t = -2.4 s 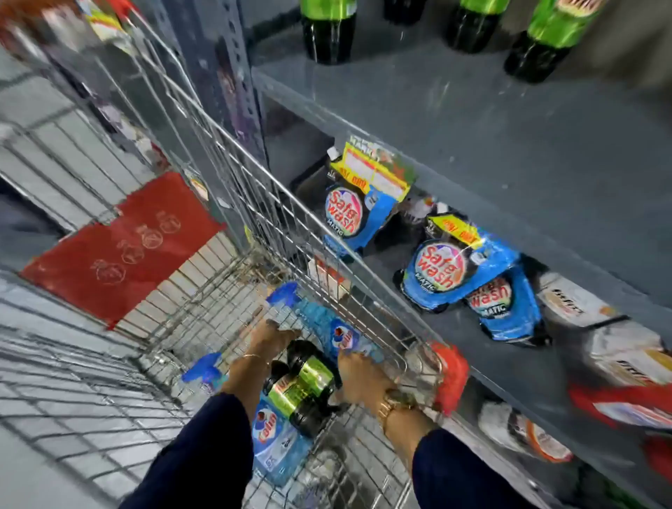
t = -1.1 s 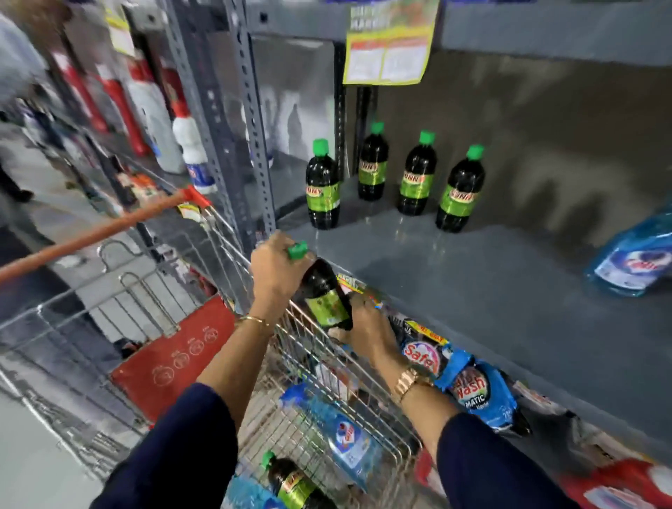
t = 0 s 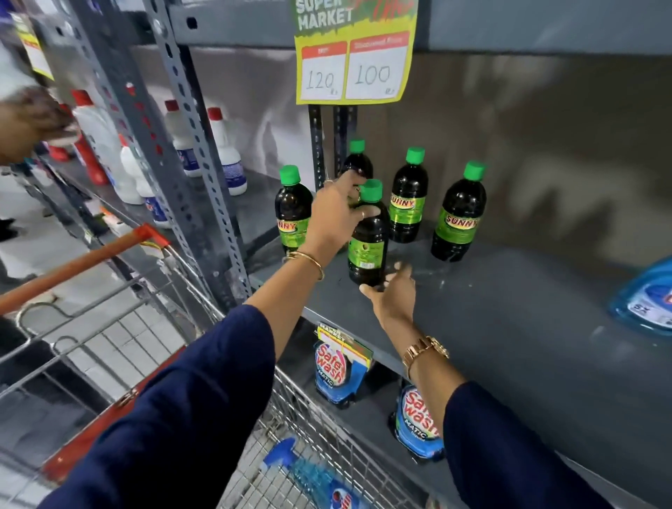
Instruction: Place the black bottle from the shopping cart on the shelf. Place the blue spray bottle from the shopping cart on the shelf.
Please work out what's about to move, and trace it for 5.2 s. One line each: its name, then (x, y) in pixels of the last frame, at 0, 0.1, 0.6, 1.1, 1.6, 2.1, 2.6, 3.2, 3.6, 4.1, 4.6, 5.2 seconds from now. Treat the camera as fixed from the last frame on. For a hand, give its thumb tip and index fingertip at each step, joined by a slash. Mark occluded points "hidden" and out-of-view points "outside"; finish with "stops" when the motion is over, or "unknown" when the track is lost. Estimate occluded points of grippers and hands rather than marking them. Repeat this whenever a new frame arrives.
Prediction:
black bottle with green cap: outside outside outside outside outside outside (337, 359) (439, 284) (443, 271) stops
left hand: (377, 209)/(361, 182) (362, 222)/(346, 192) (254, 359)/(249, 376) outside outside (257, 465)/(240, 462) (351, 304)/(321, 275) (470, 255)/(451, 218) (472, 240)/(456, 206) (363, 300)/(354, 291) (283, 438)/(280, 435) (310, 467)/(307, 481)
right hand: (362, 289)/(393, 269) (371, 294)/(390, 279) (293, 430)/(294, 418) outside outside outside (334, 397)/(353, 368) (418, 318)/(449, 293) (425, 304)/(454, 277) (375, 395)/(371, 383) (331, 488)/(322, 478) outside/(370, 501)

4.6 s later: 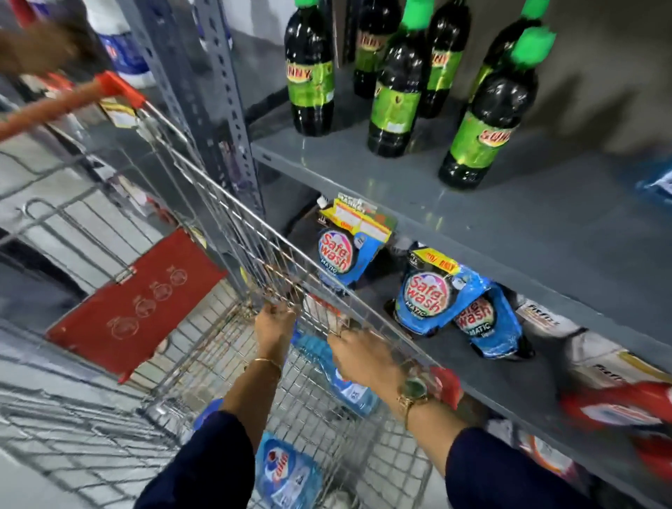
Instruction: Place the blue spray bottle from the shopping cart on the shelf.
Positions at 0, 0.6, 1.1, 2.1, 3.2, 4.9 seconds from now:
blue Colin spray bottle: (338, 376) (334, 359) (329, 363) (444, 286) outside hidden
left hand: (294, 312)/(290, 311) (314, 342)/(311, 353) (306, 350)/(306, 360) (383, 197)/(359, 219) outside (230, 348)/(225, 367)
right hand: (344, 348)/(335, 342) (358, 390)/(370, 365) (356, 397)/(360, 356) (433, 307)/(475, 256) outside (307, 406)/(302, 388)

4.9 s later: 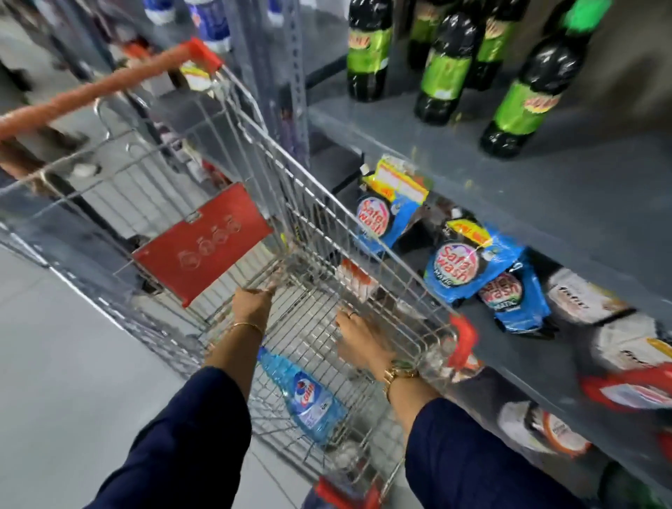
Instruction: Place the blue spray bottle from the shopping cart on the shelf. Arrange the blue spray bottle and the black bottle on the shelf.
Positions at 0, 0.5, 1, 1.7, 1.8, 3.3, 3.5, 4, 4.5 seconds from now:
blue Colin spray bottle: (303, 394) (298, 389) (304, 387) (340, 288) (372, 278) outside outside outside outside
right hand: (337, 339)/(334, 325) (315, 392)/(326, 373) (316, 404)/(328, 377) (356, 312)/(362, 285) (381, 309)/(388, 276) outside outside outside outside

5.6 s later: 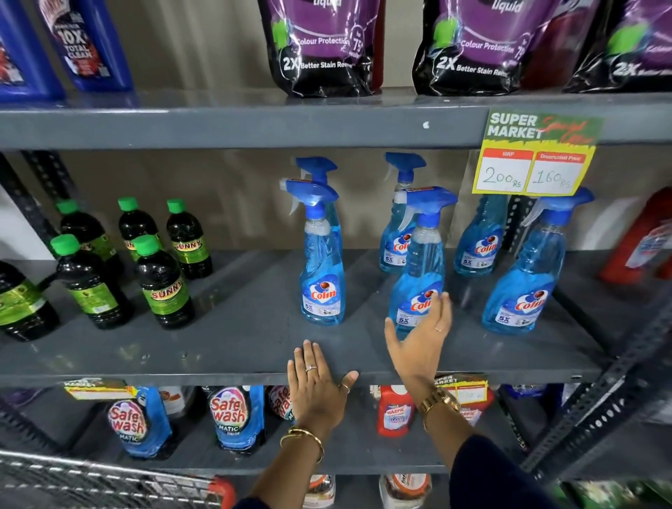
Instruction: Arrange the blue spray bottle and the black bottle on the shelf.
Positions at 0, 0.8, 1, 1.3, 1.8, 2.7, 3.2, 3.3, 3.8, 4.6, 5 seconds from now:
blue Colin spray bottle: (321, 271) (321, 267) (322, 267) (321, 279) (320, 278) (312, 283) stops
left hand: (354, 370)/(309, 337) (320, 366)/(265, 338) (321, 366)/(266, 338) (321, 366)/(265, 339) (319, 366)/(266, 338) (229, 372)/(188, 345) (163, 373)/(137, 343) (164, 373)/(136, 343) (175, 371)/(138, 341) (163, 371)/(102, 349) (106, 368)/(50, 353)
right hand: (387, 318)/(433, 292) (311, 317)/(319, 302) (313, 318)/(322, 301) (314, 328)/(321, 308) (312, 326)/(322, 307) (252, 356)/(253, 334) (172, 328)/(206, 295) (165, 326)/(192, 294) (143, 329)/(181, 295) (153, 330)/(165, 327) (95, 337)/(120, 309)

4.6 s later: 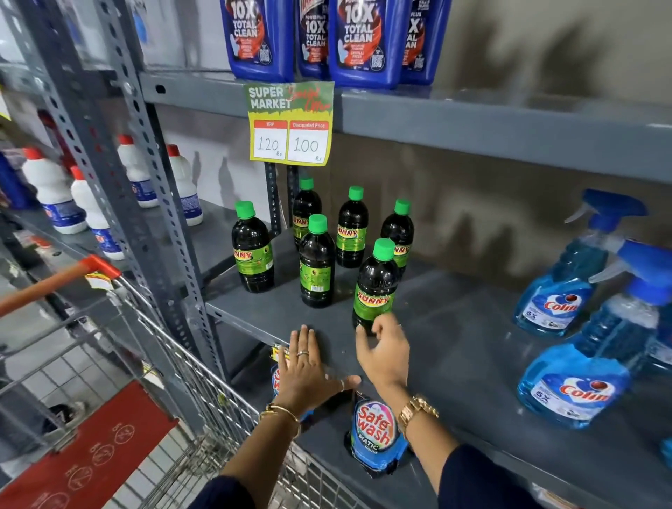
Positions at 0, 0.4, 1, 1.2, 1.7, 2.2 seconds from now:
left hand: (359, 376)/(308, 326) (311, 348)/(269, 313) (308, 350)/(270, 312) (314, 351)/(271, 314) stops
right hand: (360, 330)/(375, 333) (310, 316)/(332, 295) (295, 283)/(334, 282) (295, 291)/(328, 286) (292, 302)/(321, 287) (295, 305)/(315, 286)

